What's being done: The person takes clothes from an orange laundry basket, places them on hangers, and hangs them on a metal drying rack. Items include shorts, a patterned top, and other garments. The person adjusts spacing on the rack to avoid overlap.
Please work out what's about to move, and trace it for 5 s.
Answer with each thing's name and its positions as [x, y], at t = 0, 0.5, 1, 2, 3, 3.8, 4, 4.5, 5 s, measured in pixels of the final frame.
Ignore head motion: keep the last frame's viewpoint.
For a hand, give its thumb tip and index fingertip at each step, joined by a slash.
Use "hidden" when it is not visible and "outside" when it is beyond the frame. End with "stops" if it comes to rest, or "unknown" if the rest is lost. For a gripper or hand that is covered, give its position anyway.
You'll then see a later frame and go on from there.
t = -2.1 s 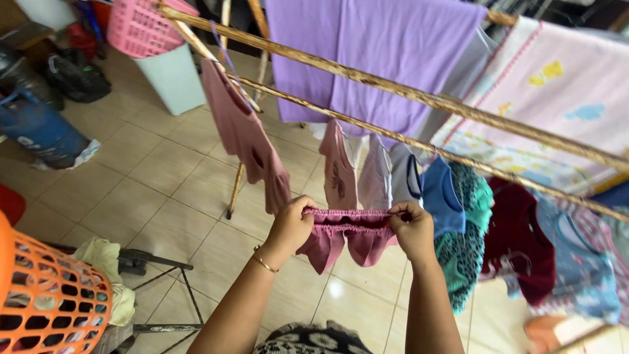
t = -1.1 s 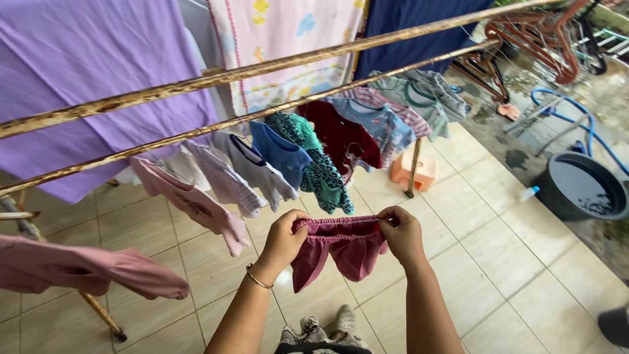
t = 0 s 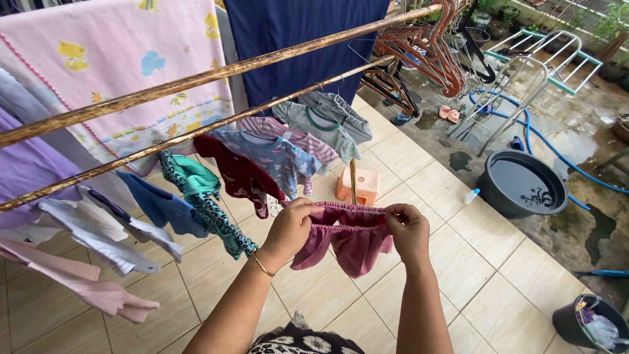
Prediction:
pink shorts: [346, 237] [357, 208] [367, 130] [351, 97] [357, 129] [381, 168] [384, 179] [370, 181] [365, 184]
thin wire hanger: hidden hidden hidden [402, 17] [389, 97] [423, 134] [409, 146] [393, 160] [372, 156]
left hand: [306, 216]/[326, 212] [338, 175]/[356, 168] [354, 109]/[371, 101] [350, 75]/[363, 71] [350, 104]/[365, 100] [368, 140]/[385, 131] [349, 146]/[364, 133] [366, 166]/[357, 158] [331, 162]/[325, 160]
right hand: [385, 218]/[385, 211] [398, 187]/[399, 182] [406, 111]/[408, 106] [416, 29]/[412, 25] [416, 98]/[414, 91] [427, 131]/[421, 135] [419, 151]/[418, 156] [396, 162]/[391, 165] [416, 160]/[411, 160]

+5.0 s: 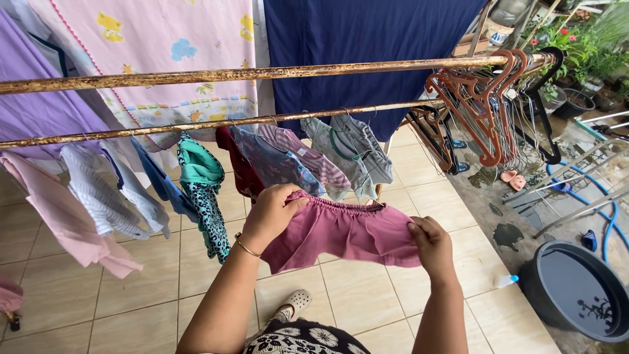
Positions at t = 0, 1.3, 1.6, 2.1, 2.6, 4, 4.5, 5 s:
pink shorts: [342, 233] [229, 226] [164, 248] [66, 280] [58, 263] outside outside outside
thin wire hanger: [359, 205] [239, 166] [166, 180] [52, 209] [28, 229] hidden hidden hidden
left hand: [309, 198]/[305, 194] [112, 235]/[111, 248] [16, 286]/[24, 294] outside outside outside outside outside
right hand: [411, 225]/[405, 223] [307, 186]/[306, 182] [244, 190]/[243, 188] [150, 207]/[149, 205] [82, 238]/[85, 237] outside outside outside

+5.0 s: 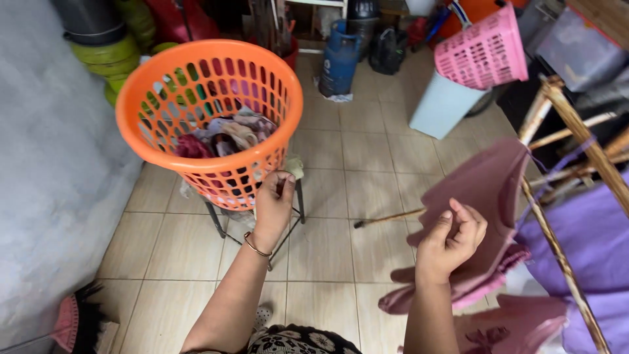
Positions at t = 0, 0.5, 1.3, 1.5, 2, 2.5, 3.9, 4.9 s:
gray patterned top with orange collar: [258, 124] [258, 124] [258, 124] [258, 124] [270, 135] [237, 110] [206, 93] [337, 284]
left hand: [291, 177]/[292, 179] [186, 106]/[190, 109] [154, 85]/[163, 76] [149, 83]/[155, 75] [149, 88]/[156, 78] [152, 85]/[158, 78] [196, 85]/[209, 89] [360, 256]/[358, 258]
right hand: [449, 212]/[452, 201] [349, 137]/[342, 130] [233, 75]/[227, 74] [259, 107]/[261, 110] [274, 131]/[276, 127] [241, 96]/[239, 89] [286, 88]/[292, 82] [374, 233]/[385, 227]

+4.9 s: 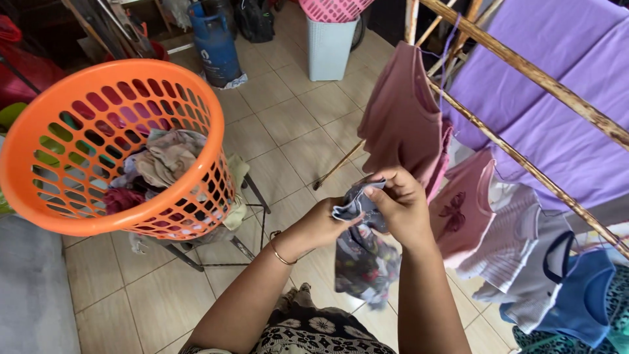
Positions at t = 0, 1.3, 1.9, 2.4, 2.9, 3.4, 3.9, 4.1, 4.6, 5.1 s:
gray patterned top with orange collar: [364, 248] [472, 299] outside outside outside outside outside outside outside outside
left hand: [363, 215]/[361, 217] [456, 245]/[448, 229] outside outside outside outside outside outside outside outside
right hand: [365, 189]/[372, 178] [523, 322]/[516, 312] outside outside outside outside outside outside outside outside

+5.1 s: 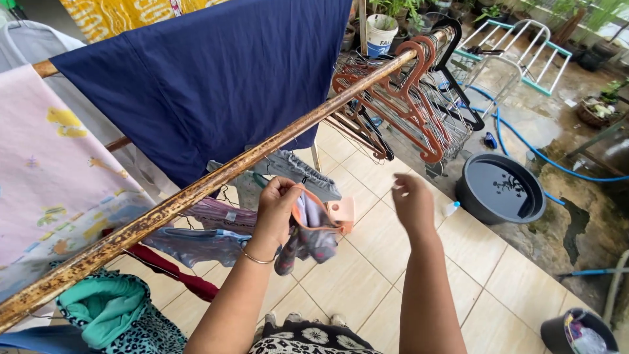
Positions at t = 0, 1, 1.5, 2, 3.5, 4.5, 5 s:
gray patterned top with orange collar: [310, 232] [320, 211] [306, 205] [316, 204] [375, 214] [377, 213] [392, 212]
orange plastic hanger: [395, 102] [390, 93] [375, 168] [390, 182] [393, 197] [404, 192] [391, 184]
left hand: [304, 188]/[297, 187] [305, 172]/[298, 171] [284, 158]/[279, 160] [299, 158]/[296, 160] [389, 178]/[381, 154] [384, 179]/[382, 170] [363, 176]/[359, 170]
right hand: [395, 192]/[394, 177] [409, 118]/[412, 115] [417, 181]/[414, 173] [437, 203]/[433, 195] [421, 212]/[417, 206] [392, 213]/[396, 203] [448, 200]/[448, 199]

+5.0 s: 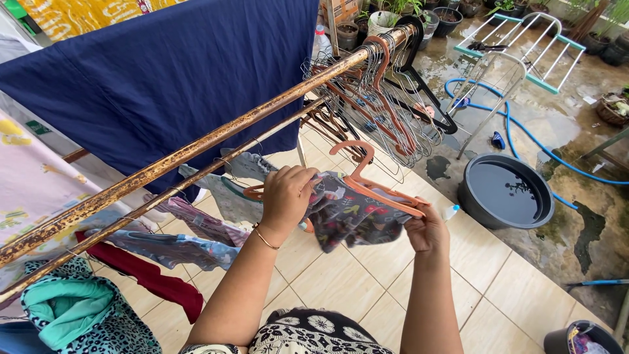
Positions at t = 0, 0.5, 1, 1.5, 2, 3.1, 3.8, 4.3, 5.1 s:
gray patterned top with orange collar: [356, 214] [349, 213] [358, 214] [345, 214] [319, 236] outside outside outside outside
orange plastic hanger: [358, 185] [351, 183] [363, 185] [352, 182] [310, 197] outside outside outside outside
left hand: [320, 178]/[318, 172] [320, 184]/[318, 176] [313, 178]/[318, 170] [299, 205]/[286, 197] [252, 236]/[245, 235] outside outside outside outside
right hand: [418, 201]/[418, 200] [390, 206]/[398, 181] [398, 194]/[396, 189] [389, 187]/[389, 181] [366, 191]/[365, 154] outside outside outside outside

